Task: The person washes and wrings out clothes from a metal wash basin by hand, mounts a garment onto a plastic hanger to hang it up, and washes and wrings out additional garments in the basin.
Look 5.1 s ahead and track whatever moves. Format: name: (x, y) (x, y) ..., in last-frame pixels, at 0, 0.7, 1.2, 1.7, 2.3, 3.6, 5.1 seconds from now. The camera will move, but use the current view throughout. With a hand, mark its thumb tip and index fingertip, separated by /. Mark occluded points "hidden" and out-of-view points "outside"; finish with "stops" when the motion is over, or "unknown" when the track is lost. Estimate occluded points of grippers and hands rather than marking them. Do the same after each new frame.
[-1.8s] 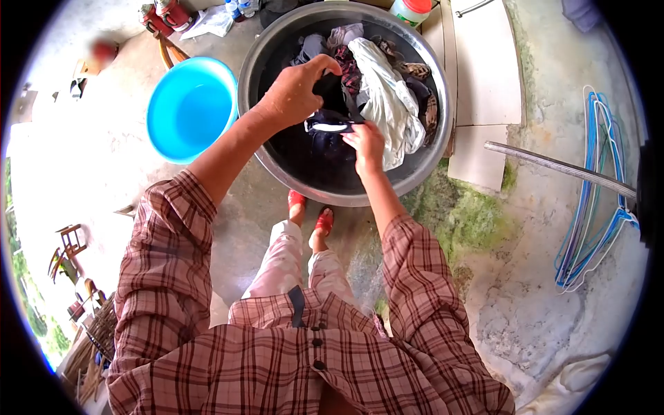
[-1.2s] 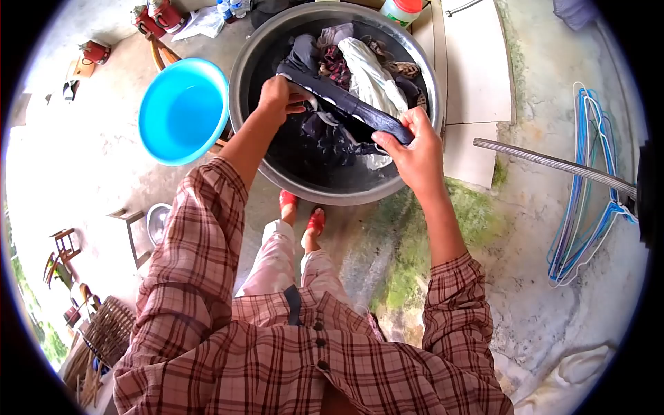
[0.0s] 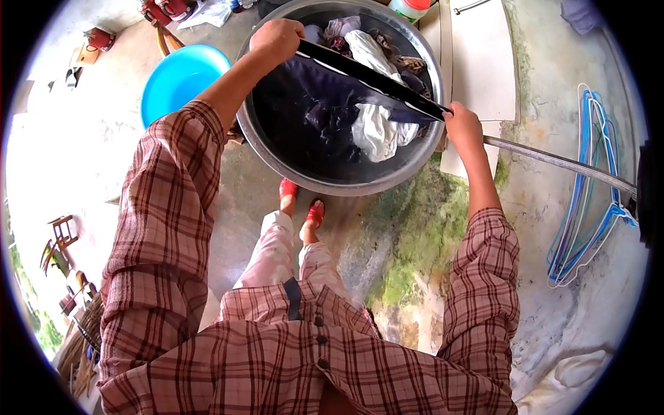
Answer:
dark navy underwear with white-trimmed waistband: (353, 88) (345, 124) (337, 135) (348, 124) (350, 70) (354, 90) (354, 95)
left hand: (291, 40)/(300, 39) (296, 105)/(302, 97) (319, 135)/(331, 122) (296, 102)/(307, 104) (284, 28)/(295, 24) (280, 62)/(283, 65) (284, 59)/(298, 62)
right hand: (450, 115)/(450, 117) (392, 124)/(391, 113) (355, 144)/(353, 133) (396, 127)/(391, 123) (456, 102)/(450, 94) (443, 97)/(439, 92) (451, 122)/(442, 101)

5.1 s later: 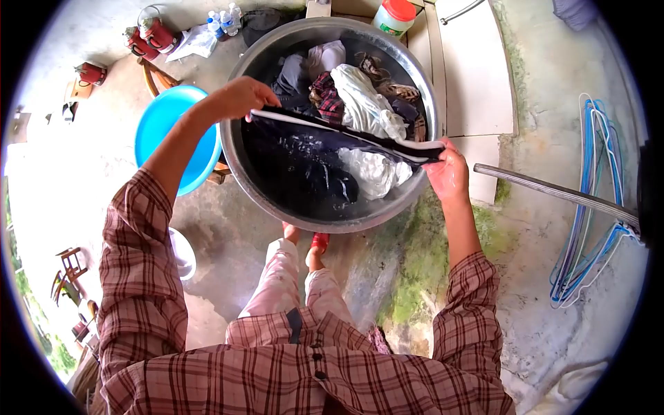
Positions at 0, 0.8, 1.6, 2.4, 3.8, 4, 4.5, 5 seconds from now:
dark navy underwear with white-trimmed waistband: (334, 140) (326, 160) (329, 190) (335, 197) (358, 182) (413, 252) (391, 211) (408, 267)
left hand: (258, 108)/(273, 109) (309, 162)/(317, 160) (315, 189)/(320, 195) (339, 152)/(365, 174) (379, 200)/(379, 203) (412, 239)/(442, 261) (414, 230)/(402, 239) (423, 271)/(428, 283)
right hand: (441, 155)/(430, 132) (329, 175)/(343, 155) (344, 193)/(341, 190) (356, 163)/(357, 160) (424, 137)/(401, 120) (529, 214)/(447, 104) (396, 151)/(392, 153) (506, 225)/(456, 165)

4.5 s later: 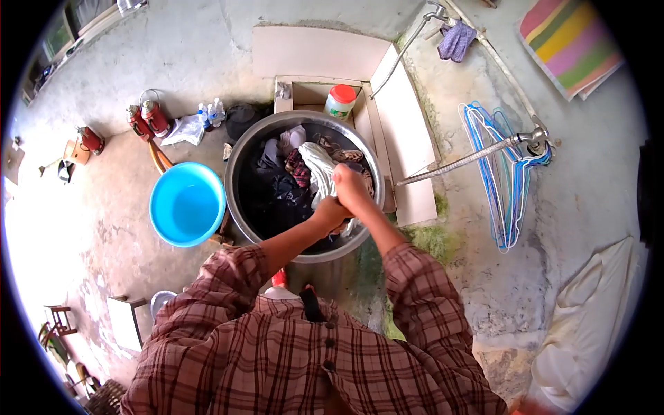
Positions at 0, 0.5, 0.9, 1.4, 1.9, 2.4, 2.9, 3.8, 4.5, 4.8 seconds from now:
dark navy underwear with white-trimmed waistband: (341, 204) (353, 220) (420, 250) (353, 213) (369, 234) (393, 268) (363, 223) (339, 208) (360, 199) (357, 205)
left hand: (356, 210)/(351, 217) (357, 212)/(365, 223) (411, 231)/(441, 247) (369, 220)/(362, 212) (362, 228)/(380, 247) (395, 279)/(415, 281) (376, 240)/(372, 242) (345, 216)/(331, 206) (349, 190)/(350, 194) (347, 175)/(347, 182)
right hand: (337, 173)/(336, 176) (390, 179)/(368, 171) (450, 206)/(444, 203) (355, 179)/(359, 180) (427, 188)/(373, 153) (441, 214)/(432, 206) (353, 177)/(350, 183) (349, 187)/(353, 189) (387, 189)/(388, 171) (398, 206)/(398, 191)

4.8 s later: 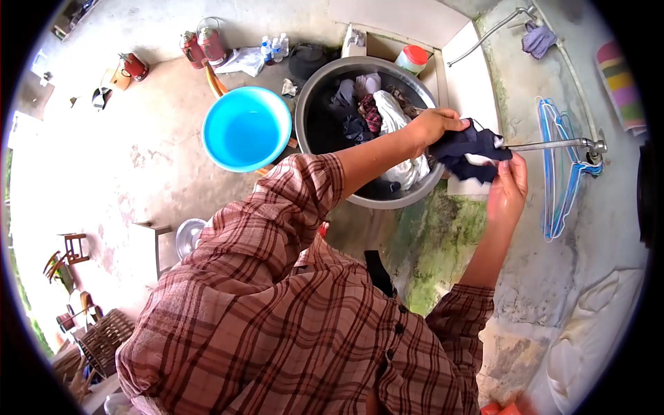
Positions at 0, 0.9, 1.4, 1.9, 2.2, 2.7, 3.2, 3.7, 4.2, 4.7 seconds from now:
dark navy underwear with white-trimmed waistband: (469, 151) (529, 276) (505, 251) (521, 254) (494, 257) (491, 263) (483, 260) (506, 237) (487, 253) (503, 239)
left hand: (467, 123)/(464, 129) (525, 267)/(530, 251) (528, 244)/(517, 231) (523, 207)/(523, 196) (508, 217)/(507, 208) (458, 271)/(457, 244) (519, 230)/(524, 220) (543, 234)/(545, 222) (472, 186)/(473, 175) (480, 178)/(482, 162)
right hand: (504, 162)/(505, 149) (561, 263)/(564, 252) (526, 255)/(521, 249) (550, 272)/(556, 271) (518, 267)/(522, 265) (525, 265)/(528, 260) (501, 262)/(503, 261) (468, 251)/(470, 247) (521, 275)/(522, 271) (543, 265)/(542, 265)

